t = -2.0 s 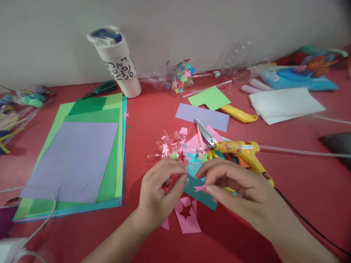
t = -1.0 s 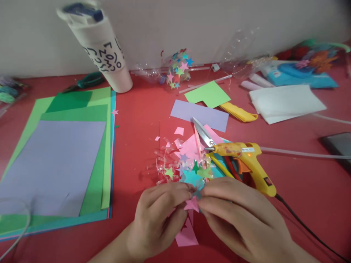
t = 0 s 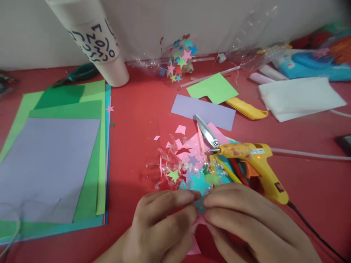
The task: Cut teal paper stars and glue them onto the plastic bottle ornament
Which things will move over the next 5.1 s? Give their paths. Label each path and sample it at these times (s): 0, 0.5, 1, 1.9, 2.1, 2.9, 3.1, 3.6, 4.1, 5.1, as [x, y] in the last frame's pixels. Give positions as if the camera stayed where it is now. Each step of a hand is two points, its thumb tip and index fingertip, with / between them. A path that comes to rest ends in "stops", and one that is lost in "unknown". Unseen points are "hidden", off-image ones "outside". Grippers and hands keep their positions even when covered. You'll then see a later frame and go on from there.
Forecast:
clear plastic bottle ornament with stars: [186, 172] [186, 175] [187, 176] [188, 176] [189, 176] [188, 176] [189, 177] [190, 173] [196, 182] [201, 192]
pink paper star: [200, 220] [201, 222] [201, 226] [198, 225] [201, 229] [198, 226] [199, 227] [198, 215] [208, 203] [207, 204]
left hand: [188, 218]/[197, 215] [195, 216]/[202, 222] [194, 217]/[202, 223] [185, 215]/[195, 222] [188, 217]/[197, 223] [190, 214]/[195, 220] [190, 216]/[197, 219] [184, 214]/[196, 208] [178, 201]/[190, 191] [193, 210]/[187, 200]
right hand: [216, 214]/[206, 227] [213, 213]/[201, 216] [214, 218]/[208, 232] [209, 218]/[206, 233] [208, 220]/[207, 233] [212, 221]/[209, 238] [206, 217]/[206, 235] [207, 210]/[204, 221] [246, 196]/[234, 194] [249, 179]/[239, 182]

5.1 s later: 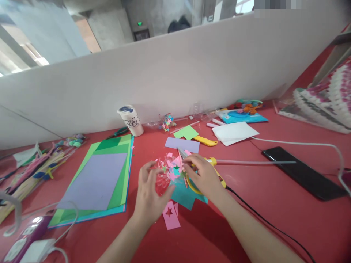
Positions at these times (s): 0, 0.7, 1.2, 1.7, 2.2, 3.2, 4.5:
clear plastic bottle ornament with stars: [169, 170] [168, 170] [169, 169] [169, 171] [170, 169] [164, 174] [161, 156]
pink paper scrap with star cutout: [171, 215] [171, 215] [171, 215] [171, 215] [171, 215] [171, 215] [166, 208]
left hand: [168, 180]/[164, 172] [167, 178]/[166, 172] [168, 183]/[166, 169] [165, 186]/[155, 162] [164, 179]/[156, 166] [154, 164]/[160, 162] [164, 220]/[162, 192]
right hand: [187, 164]/[184, 166] [182, 173]/[176, 171] [183, 172]/[178, 170] [188, 166]/[183, 167] [183, 167]/[180, 163] [188, 171]/[182, 172] [176, 209]/[164, 207]

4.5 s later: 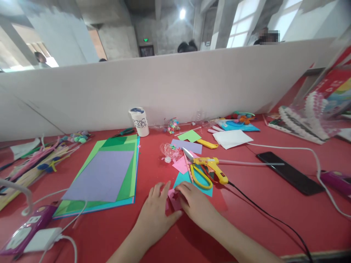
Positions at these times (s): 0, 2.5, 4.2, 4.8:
clear plastic bottle ornament with stars: [171, 153] [152, 143] [154, 137] [152, 148]
pink paper scrap with star cutout: [174, 199] [161, 188] [157, 192] [124, 244]
left hand: [172, 211]/[170, 186] [153, 144]/[154, 142] [156, 140]/[157, 139] [154, 151]/[155, 150]
right hand: [184, 201]/[173, 199] [168, 174]/[167, 161] [154, 190]/[156, 174] outside/[125, 232]

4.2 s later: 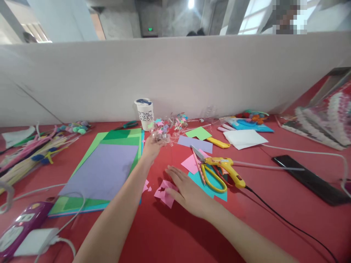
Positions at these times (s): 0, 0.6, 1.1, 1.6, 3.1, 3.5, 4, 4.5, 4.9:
clear plastic bottle ornament with stars: [163, 131] [161, 143] [162, 146] [162, 149] [167, 136] stops
pink paper scrap with star cutout: [166, 193] [130, 251] hidden hidden hidden hidden hidden hidden hidden
yellow hot glue gun: [228, 167] [228, 167] [228, 167] [228, 167] hidden [226, 161] [241, 156] [246, 159] [246, 159]
pink pencil: [199, 167] [199, 167] [199, 167] [199, 167] [195, 166] [192, 166] [186, 165] [196, 171] [210, 167]
left hand: [166, 135]/[166, 134] [163, 147]/[164, 145] unknown
right hand: [164, 191]/[165, 172] outside/[132, 238] [145, 189]/[142, 176] outside unknown

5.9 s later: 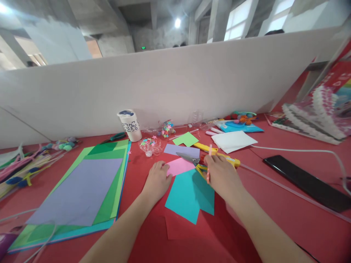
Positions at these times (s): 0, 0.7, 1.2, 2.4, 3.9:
pink pencil: [210, 164] [185, 201] [225, 168] [179, 209] [209, 185]
teal paper sheet: [190, 194] [190, 182] [175, 170] [179, 192] [194, 209]
left hand: [170, 173]/[170, 168] [160, 197]/[168, 191] [154, 186]/[160, 184] [156, 185]/[154, 184] [189, 227]/[188, 210]
right hand: [204, 173]/[203, 167] [192, 202]/[179, 197] [203, 163]/[208, 160] [169, 209]/[168, 206] [193, 167]/[189, 164]

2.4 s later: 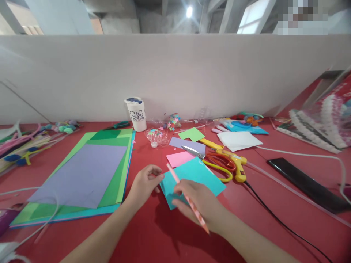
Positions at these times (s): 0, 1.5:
pink pencil: [188, 198] [221, 178]
teal paper sheet: [191, 181] [204, 200]
left hand: [164, 174]/[161, 173] [194, 216]/[193, 201]
right hand: [177, 198]/[176, 195] [204, 159]/[200, 156]

